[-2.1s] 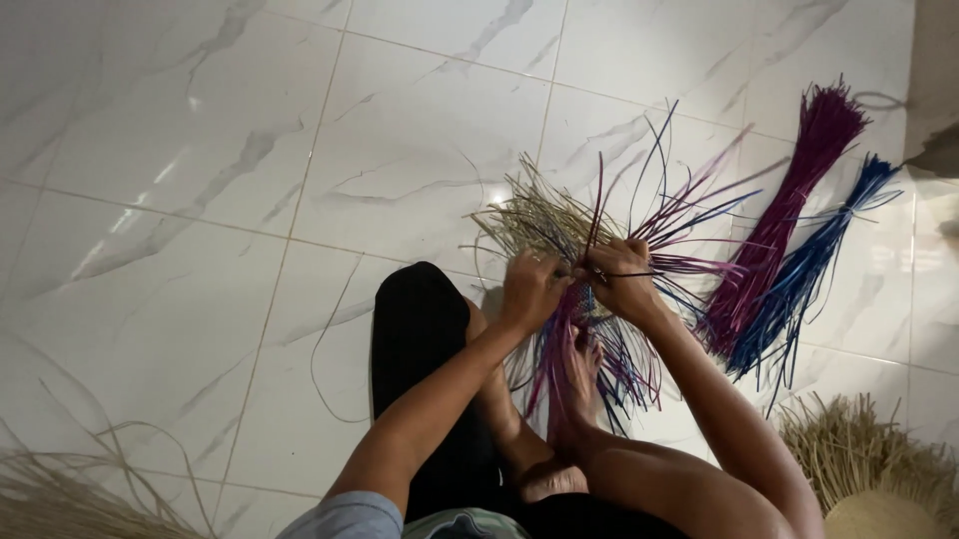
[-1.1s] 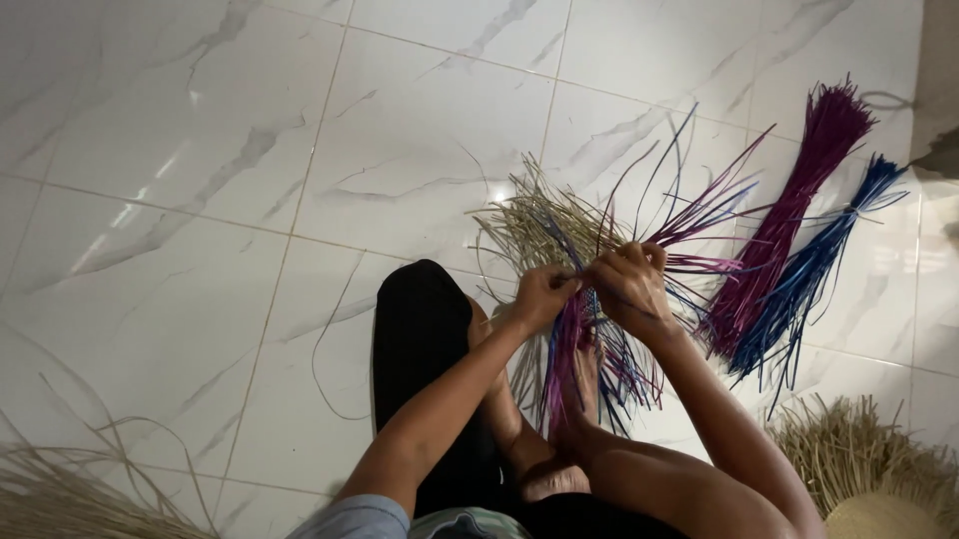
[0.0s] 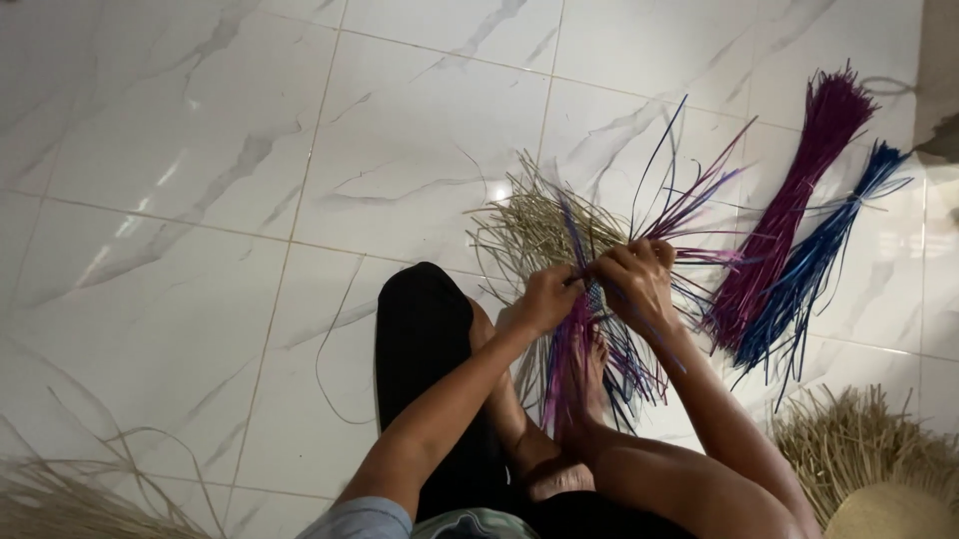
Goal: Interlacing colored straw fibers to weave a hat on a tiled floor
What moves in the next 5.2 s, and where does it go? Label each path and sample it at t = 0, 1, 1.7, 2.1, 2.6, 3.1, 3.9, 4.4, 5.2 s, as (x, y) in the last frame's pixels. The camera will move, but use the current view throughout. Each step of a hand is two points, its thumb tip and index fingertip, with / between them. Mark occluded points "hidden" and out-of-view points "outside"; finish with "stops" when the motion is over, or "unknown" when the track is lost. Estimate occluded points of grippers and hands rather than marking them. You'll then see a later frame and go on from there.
partly woven multicolored straw hat: (604, 279) (615, 284) (621, 289) stops
left hand: (579, 281)/(579, 287) (588, 282)/(587, 286) (602, 291)/(591, 300) (593, 298)/(584, 306) (596, 304)/(592, 308) (596, 295)/(591, 302) (582, 298)/(569, 306) (595, 303)/(581, 309) (595, 301)/(580, 307)
right hand: (592, 269)/(595, 276) (596, 282)/(615, 280) (606, 308)/(605, 314) (606, 309)/(608, 305) (609, 291)/(610, 299) (595, 287)/(605, 286) (584, 323)/(594, 312) (595, 283)/(599, 285) (591, 334)/(592, 331)

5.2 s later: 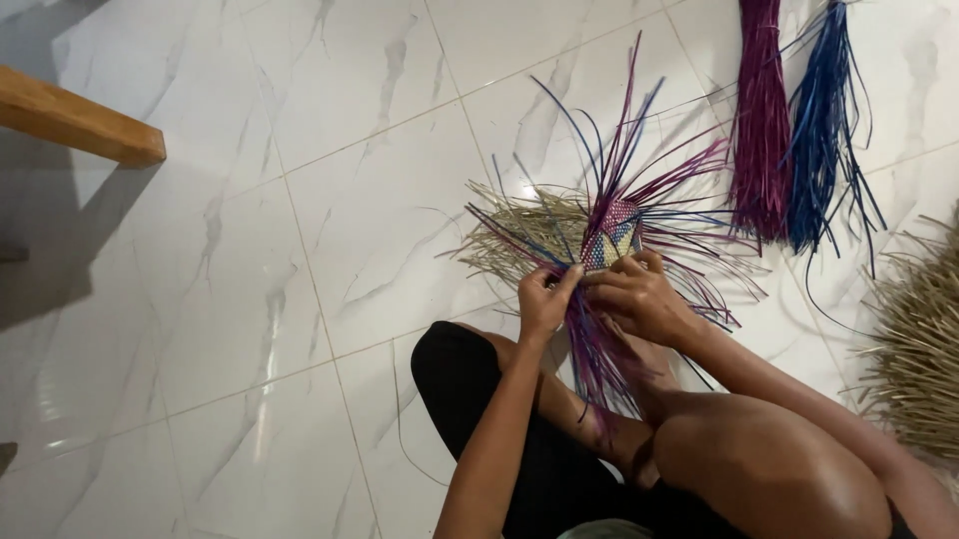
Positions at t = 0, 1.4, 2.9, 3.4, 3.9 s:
left hand: (583, 268)/(576, 279) (581, 265)/(566, 272) (567, 264)/(542, 271) (574, 280)/(567, 281) (564, 277)/(563, 271)
right hand: (591, 303)/(590, 300) (585, 267)/(575, 260) (595, 278)/(598, 284) (597, 280)/(599, 285) (605, 267)/(596, 260)

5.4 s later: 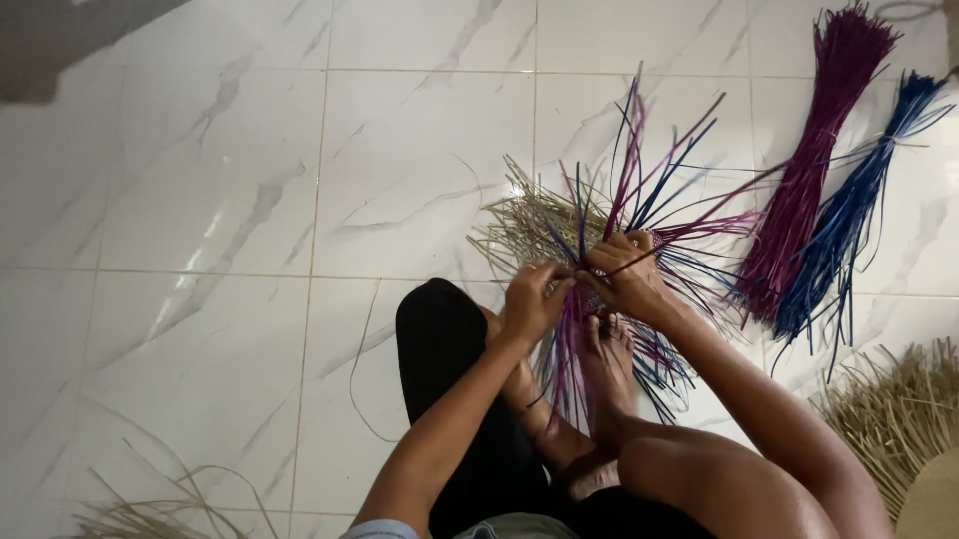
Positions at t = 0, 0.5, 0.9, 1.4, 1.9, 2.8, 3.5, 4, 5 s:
partly woven multicolored straw hat: (610, 271) (613, 270) (616, 270) (619, 271) (618, 271) (620, 273) (621, 277) (628, 265) (635, 267)
left hand: (572, 281)/(568, 275) (580, 283)/(582, 277) (586, 287)/(587, 280) (586, 285)/(584, 282) (590, 286)/(590, 288) (585, 286)/(585, 290) (587, 290)/(581, 295) (580, 290)/(572, 296) (600, 306)/(588, 303)
right hand: (575, 275)/(591, 271) (581, 282)/(603, 275) (595, 271)/(605, 276) (598, 296)/(601, 294) (593, 286)/(603, 280) (607, 299)/(601, 298) (594, 285)/(605, 282) (601, 321)/(597, 296) (608, 307)/(607, 296)

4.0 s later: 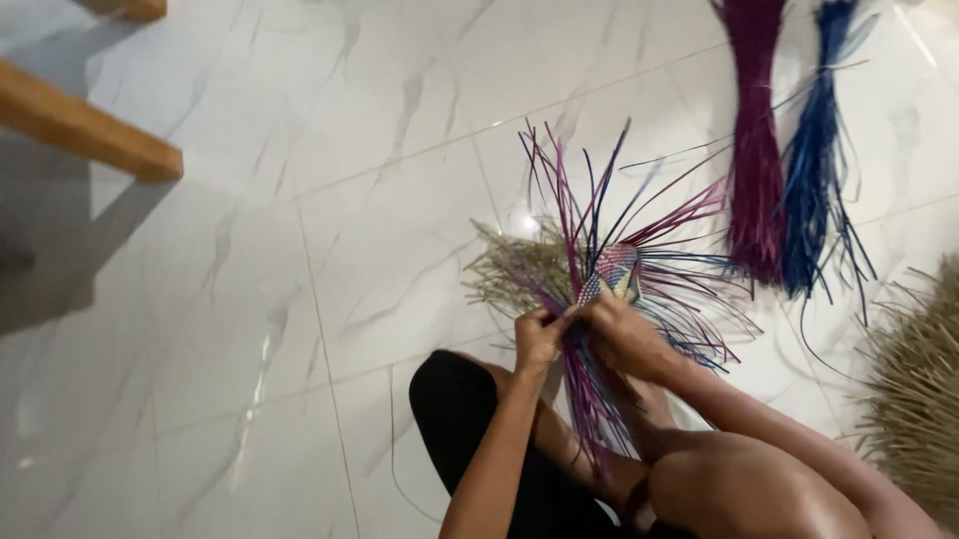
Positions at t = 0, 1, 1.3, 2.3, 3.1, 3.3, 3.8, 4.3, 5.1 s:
left hand: (569, 315)/(565, 321) (587, 327)/(575, 327) (586, 317)/(578, 339) (575, 329)/(564, 320) (570, 328)/(565, 323) (569, 329)/(568, 322) (567, 330)/(562, 326) (555, 320)/(553, 315) (560, 311)/(553, 310)
right hand: (595, 340)/(581, 318) (593, 326)/(590, 316) (556, 373)/(548, 366) (598, 327)/(594, 336) (597, 330)/(595, 340) (596, 329)/(592, 340) (595, 333)/(589, 340) (562, 312)/(565, 307) (557, 301)/(565, 296)

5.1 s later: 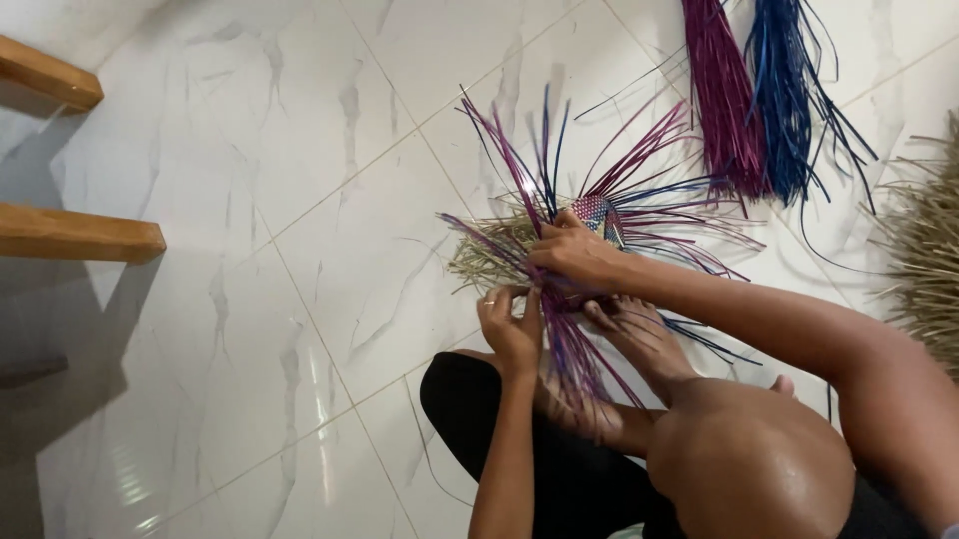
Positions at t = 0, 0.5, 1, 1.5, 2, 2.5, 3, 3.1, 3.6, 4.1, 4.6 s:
left hand: (539, 290)/(532, 292) (541, 285)/(542, 279) (540, 284)/(540, 280) (543, 287)/(541, 282) (544, 288)/(544, 286) (550, 290)/(546, 284) (555, 287)/(554, 286) (554, 286)/(555, 285) (546, 287)/(551, 292) stops
right hand: (538, 277)/(545, 270) (543, 284)/(560, 264) (550, 273)/(563, 267) (541, 278)/(564, 268) (542, 281)/(561, 269) (546, 264)/(555, 261) (554, 276)/(556, 270) (548, 273)/(557, 264) (556, 296)/(562, 289) (548, 273)/(555, 261) (558, 284)/(565, 284)

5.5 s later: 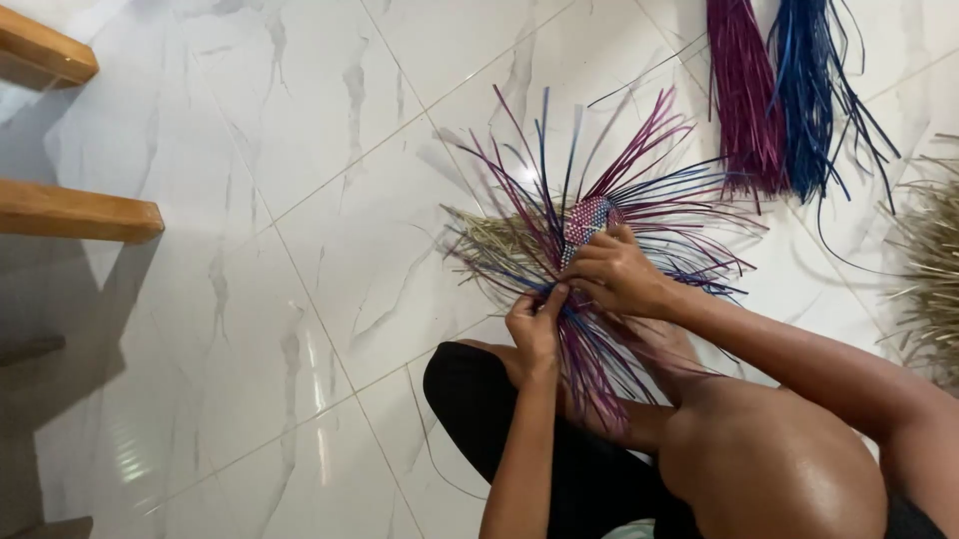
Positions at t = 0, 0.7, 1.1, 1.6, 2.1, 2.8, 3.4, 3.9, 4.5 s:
left hand: (565, 289)/(558, 297) (574, 297)/(561, 305) (561, 302)/(550, 300) (543, 297)/(532, 292) (546, 301)/(540, 295) (531, 291)/(533, 287) (542, 289)/(541, 288) (536, 287)/(538, 285) (542, 283)/(542, 280)
right hand: (571, 282)/(571, 280) (547, 350)/(541, 349) (570, 294)/(574, 307) (570, 286)/(565, 295) (578, 285)/(575, 302) (531, 286)/(541, 267) (546, 278)/(553, 274) (538, 278)/(548, 262) (557, 285)/(558, 277)

